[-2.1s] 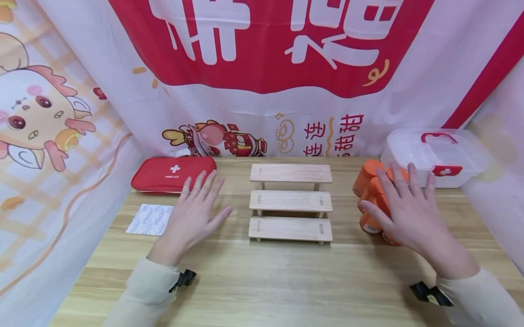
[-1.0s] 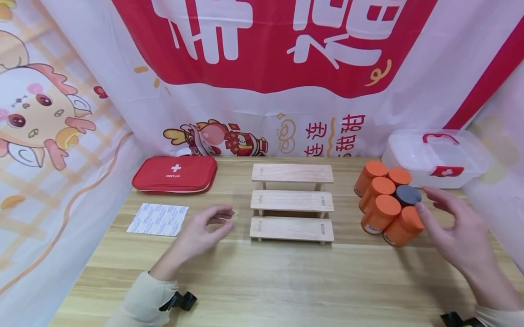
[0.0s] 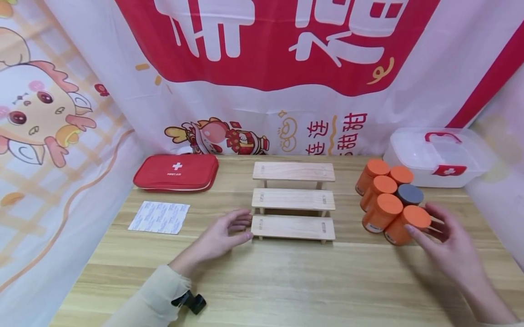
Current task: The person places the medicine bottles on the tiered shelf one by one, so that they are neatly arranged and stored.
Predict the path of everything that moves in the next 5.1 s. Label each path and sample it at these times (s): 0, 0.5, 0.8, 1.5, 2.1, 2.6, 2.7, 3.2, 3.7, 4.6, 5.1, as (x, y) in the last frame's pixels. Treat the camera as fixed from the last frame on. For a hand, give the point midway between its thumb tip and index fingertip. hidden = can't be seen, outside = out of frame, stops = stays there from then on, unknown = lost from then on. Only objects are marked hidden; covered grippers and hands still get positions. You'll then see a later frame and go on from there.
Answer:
orange medicine bottle: (407, 225) (406, 225) (406, 225) (407, 226) (421, 224) (426, 215) (425, 212) (401, 198) (386, 192) (376, 182) (360, 172)
right hand: (410, 214) (407, 219) (407, 219) (409, 219) (422, 216) (425, 207) (423, 203) (399, 188) (386, 182) (375, 169) (359, 162)

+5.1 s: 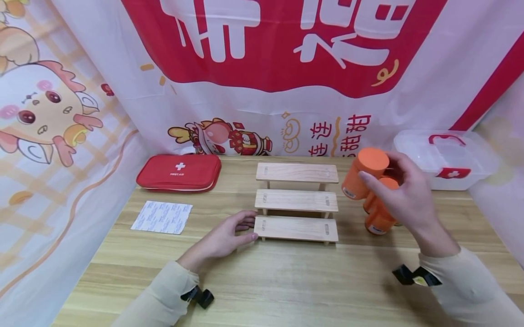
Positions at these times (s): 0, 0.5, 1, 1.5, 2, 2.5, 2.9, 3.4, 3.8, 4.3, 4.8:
orange medicine bottle: (364, 174) (351, 167) (336, 164) (322, 164) (309, 159) (298, 155) (285, 153) (276, 152) (271, 154) stops
right hand: (363, 163) (351, 157) (335, 155) (320, 155) (307, 150) (296, 146) (282, 144) (272, 142) (267, 144) stops

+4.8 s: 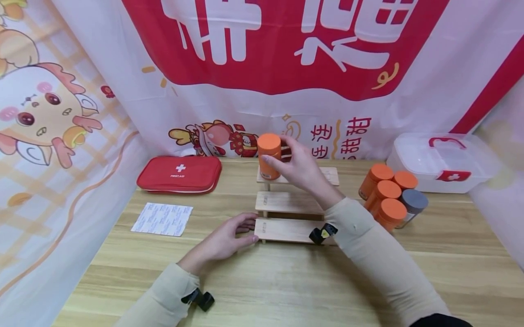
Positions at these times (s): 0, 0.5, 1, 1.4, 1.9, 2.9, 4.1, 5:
right hand: (266, 147) (274, 151) (295, 154) (317, 159) (344, 167) (385, 196) (396, 213) (388, 211)

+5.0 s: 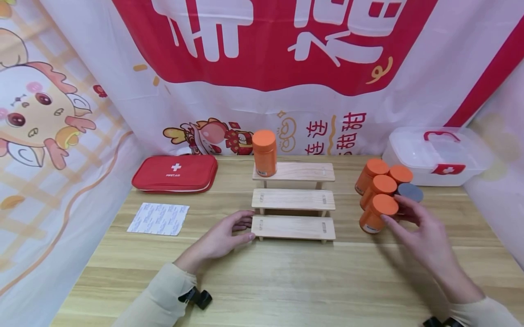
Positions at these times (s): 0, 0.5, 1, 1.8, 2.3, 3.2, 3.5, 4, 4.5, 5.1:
orange medicine bottle: (378, 213) (375, 214) (373, 214) (373, 215) (373, 216) (377, 204) (378, 196) (376, 186) (364, 171) (344, 157)
right hand: (384, 206) (377, 207) (374, 208) (375, 209) (375, 209) (380, 197) (382, 190) (379, 174) (368, 159) (346, 147)

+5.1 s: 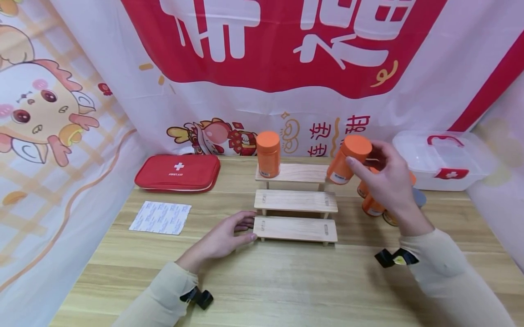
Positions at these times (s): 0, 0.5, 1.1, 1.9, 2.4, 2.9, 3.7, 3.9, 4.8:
orange medicine bottle: (349, 160) (338, 156) (331, 157) stops
right hand: (351, 150) (341, 146) (330, 146) (326, 146) (333, 147) (348, 152) (376, 165) (382, 171) (408, 188)

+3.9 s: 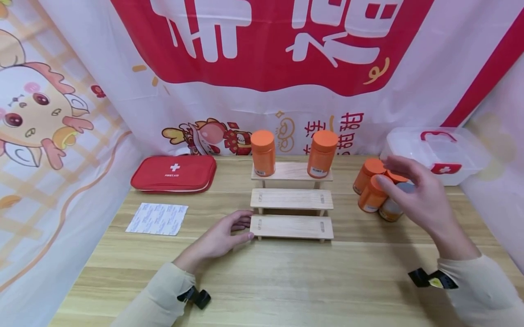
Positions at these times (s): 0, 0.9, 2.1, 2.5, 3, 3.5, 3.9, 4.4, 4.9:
gray-capped medicine bottle: (395, 207) (395, 207) (399, 202) (399, 202) (400, 202) (399, 202) (400, 201) (403, 201) (410, 199)
right hand: (375, 168) (402, 184) (399, 196) (400, 197) (399, 196) (400, 196) (401, 196) (406, 195) (413, 192)

